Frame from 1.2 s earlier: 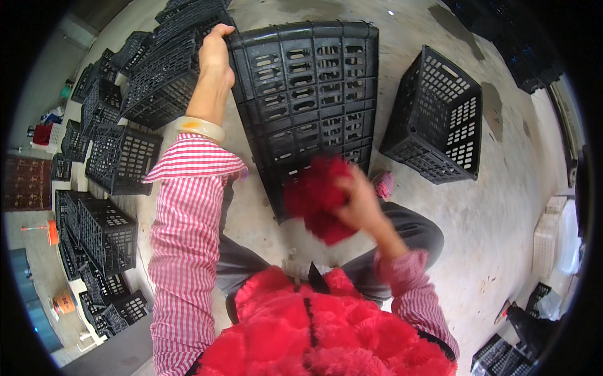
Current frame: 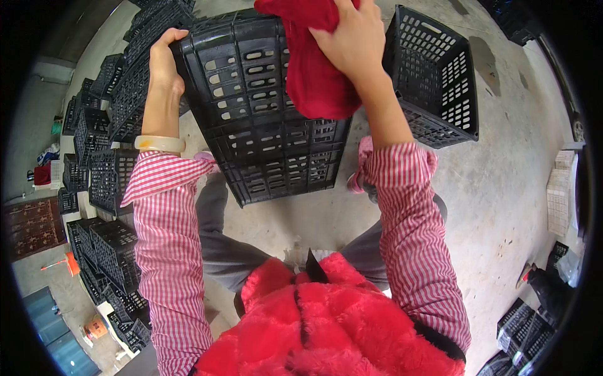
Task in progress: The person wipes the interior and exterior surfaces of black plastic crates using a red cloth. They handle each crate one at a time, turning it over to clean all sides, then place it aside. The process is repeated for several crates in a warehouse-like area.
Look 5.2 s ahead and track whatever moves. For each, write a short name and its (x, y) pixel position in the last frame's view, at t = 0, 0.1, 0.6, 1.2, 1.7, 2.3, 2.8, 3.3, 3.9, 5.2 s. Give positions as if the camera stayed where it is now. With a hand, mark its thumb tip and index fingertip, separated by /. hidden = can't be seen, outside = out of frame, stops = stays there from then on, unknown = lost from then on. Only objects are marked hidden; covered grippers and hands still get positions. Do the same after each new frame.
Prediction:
black plastic crate: (269, 108) (262, 106) (265, 102) (249, 103) (252, 107) (261, 102) (284, 62) (240, 77) (254, 119) (252, 145)
red cloth: (316, 55) (319, 66) (313, 105) (310, 154) (347, 158) (295, 215) (385, 168) (390, 151) (407, 91) (361, 152)
left hand: (183, 30)/(189, 33) (184, 27)/(190, 29) (180, 30)/(186, 33) (159, 64)/(161, 67) (150, 64)/(151, 67) (157, 60)/(161, 62) (203, 74)/(210, 71) (176, 90)/(173, 103) (174, 159)/(176, 168) (146, 103)/(150, 96)
right hand: (319, 26)/outside (319, 54)/(331, 12) (317, 135)/(323, 110) (313, 181)/(323, 160) (351, 166)/(361, 158) (313, 201)/(296, 200) (406, 169)/(391, 155) (412, 151)/(398, 139) (424, 83)/(418, 72) (355, 132)/(359, 127)

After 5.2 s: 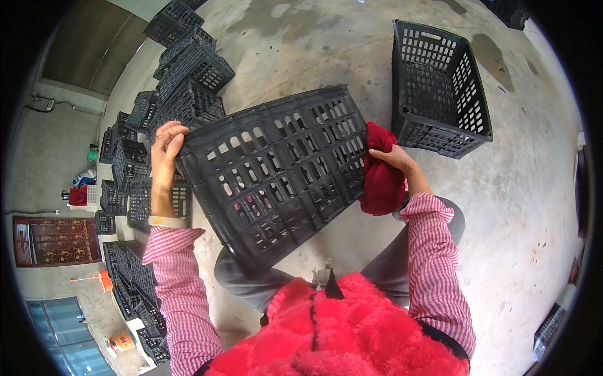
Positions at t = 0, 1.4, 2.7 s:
black plastic crate: (275, 171) (240, 148) (237, 181)
red cloth: (381, 171) (289, 120) (295, 181)
left hand: (181, 136)/(183, 131) (265, 173)/(248, 156) (272, 217)/(250, 203)
right hand: (371, 152)/(377, 147) (288, 120)/(291, 106) (296, 192)/(296, 172)

